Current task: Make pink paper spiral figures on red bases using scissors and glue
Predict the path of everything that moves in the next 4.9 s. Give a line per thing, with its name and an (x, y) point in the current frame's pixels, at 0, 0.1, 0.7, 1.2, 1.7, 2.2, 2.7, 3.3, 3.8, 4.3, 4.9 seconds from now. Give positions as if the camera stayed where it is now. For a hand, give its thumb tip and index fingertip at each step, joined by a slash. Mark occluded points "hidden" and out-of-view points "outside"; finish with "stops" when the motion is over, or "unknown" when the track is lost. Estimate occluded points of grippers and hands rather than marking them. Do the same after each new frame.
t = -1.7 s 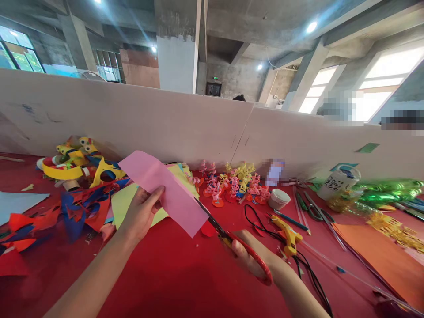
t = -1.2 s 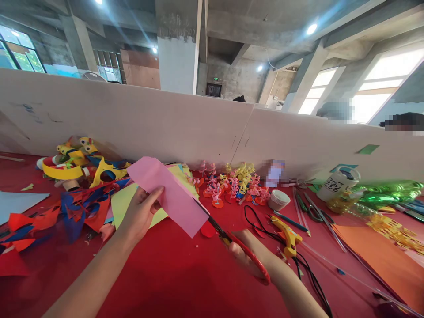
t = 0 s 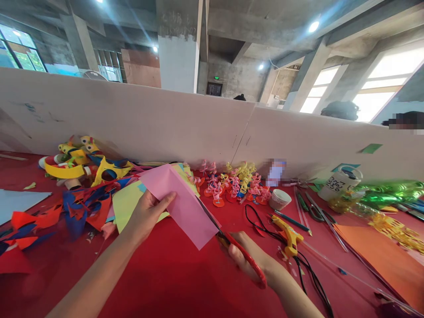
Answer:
pink paper sheet: (180, 200) (180, 200) (180, 200) (183, 202) (186, 205) (186, 206) (177, 199) (181, 202) (181, 203) (180, 203) (187, 213)
thin pink paper strip: hidden hidden hidden hidden hidden hidden (211, 217) (219, 219) (218, 219) (218, 218) (223, 221)
left hand: (176, 193)/(172, 187) (175, 193)/(172, 186) (175, 191)/(171, 184) (178, 197)/(175, 188) (181, 203)/(176, 194) (181, 200)/(177, 191) (174, 194)/(174, 191) (183, 200)/(181, 201) (182, 201)/(181, 200) (175, 193)/(174, 188) (181, 199)/(180, 194)
right hand: (230, 248)/(234, 258) (230, 249)/(234, 257) (225, 249)/(234, 253) (228, 250)/(220, 266) (230, 249)/(231, 262) (229, 249)/(236, 255) (228, 255)/(230, 263) (225, 250)/(233, 260) (231, 250)/(233, 263) (226, 254)/(234, 257) (228, 258)/(226, 264)

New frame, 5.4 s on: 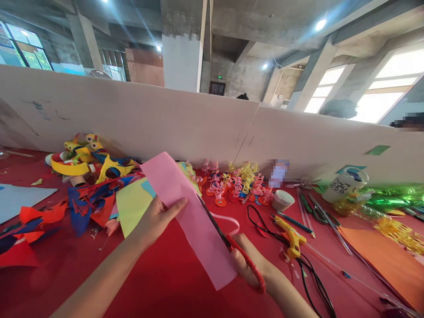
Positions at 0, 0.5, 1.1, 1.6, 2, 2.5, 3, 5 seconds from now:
pink paper sheet: (190, 213) (191, 216) (193, 214) (195, 221) (196, 221) (192, 215) (199, 224) (201, 233)
thin pink paper strip: (227, 219) (224, 222) (225, 229) (228, 231) (227, 231) (228, 232) (237, 226) (240, 239)
left hand: (185, 200)/(183, 197) (184, 200)/(182, 194) (181, 195)/(175, 184) (185, 198)/(179, 190) (184, 198)/(179, 190) (177, 192)/(174, 184) (185, 199)/(182, 190) (184, 198)/(184, 199)
right hand: (232, 251)/(235, 258) (227, 251)/(235, 258) (226, 259)/(233, 258) (228, 257)/(236, 257) (230, 258)/(238, 258) (225, 261)/(235, 257) (228, 261)/(231, 257) (222, 261)/(231, 258)

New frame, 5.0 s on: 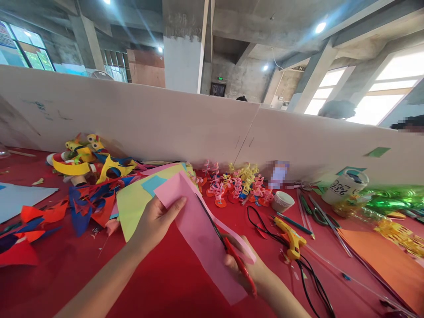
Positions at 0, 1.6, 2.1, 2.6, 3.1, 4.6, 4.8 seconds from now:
pink paper sheet: (201, 233) (203, 248) (204, 249) (203, 252) (204, 259) (202, 262) (141, 263)
left hand: (184, 198)/(184, 200) (190, 201)/(189, 198) (191, 202)/(192, 199) (186, 199)/(187, 193) (191, 203)/(187, 196) (192, 207)/(190, 197) (163, 201)/(165, 196)
right hand: (221, 261)/(231, 259) (221, 269)/(220, 265) (223, 263)/(212, 258) (221, 263)/(224, 262) (221, 269)/(221, 262) (220, 258)/(225, 262) (219, 266)/(226, 265)

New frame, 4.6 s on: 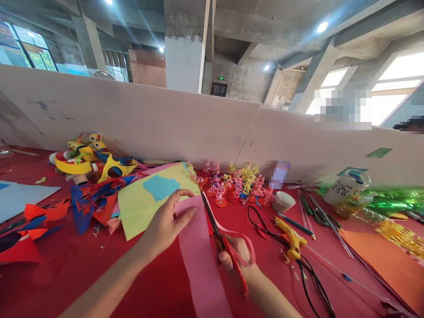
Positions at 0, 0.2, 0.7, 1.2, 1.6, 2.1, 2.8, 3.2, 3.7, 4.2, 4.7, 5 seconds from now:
pink paper sheet: (202, 261) (141, 262) (132, 242) stops
red-handled scissors: (223, 242) (221, 248) (216, 266) (243, 239) (235, 241) (259, 226) (253, 243) stops
thin pink paper strip: (243, 238) (242, 240) (233, 247) (265, 242) (210, 233) (191, 227) (209, 271) (221, 240) (216, 201) (213, 202) (214, 221) (213, 218)
left hand: (192, 206)/(191, 197) (164, 200)/(166, 195) (187, 253)/(209, 228) (203, 235)/(210, 213) (201, 208)/(205, 209) (166, 179)/(168, 179) (208, 227)/(213, 228) (211, 205)/(215, 207) (208, 202)/(215, 198) (207, 204)/(214, 195) (212, 202)/(214, 202) (215, 205)/(215, 201)
right hand: (221, 257)/(225, 261) (219, 265)/(226, 264) (221, 304)/(225, 283) (252, 236)/(236, 262) (246, 234)/(234, 263) (257, 229)/(263, 237) (220, 232)/(218, 238) (224, 207)/(219, 213) (224, 205)/(220, 206) (220, 206)/(215, 207) (213, 202)/(215, 205) (214, 199)/(215, 202)

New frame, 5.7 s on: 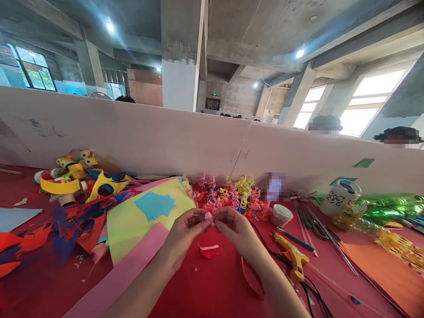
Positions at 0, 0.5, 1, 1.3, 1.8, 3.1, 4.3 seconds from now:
thin pink paper strip: (208, 230) (206, 228) (208, 236) (209, 237) (213, 230) (218, 234) (180, 267)
left hand: (214, 221)/(210, 215) (212, 217)/(209, 218) (213, 223)/(215, 219) (215, 224)/(216, 221) (216, 226)/(218, 233) (218, 234)/(220, 235) (215, 231)/(217, 237)
right hand: (215, 222)/(213, 219) (212, 225)/(211, 223) (215, 221)/(214, 222) (216, 222)/(213, 218) (219, 220)/(217, 227) (223, 228)/(223, 234) (217, 228)/(218, 233)

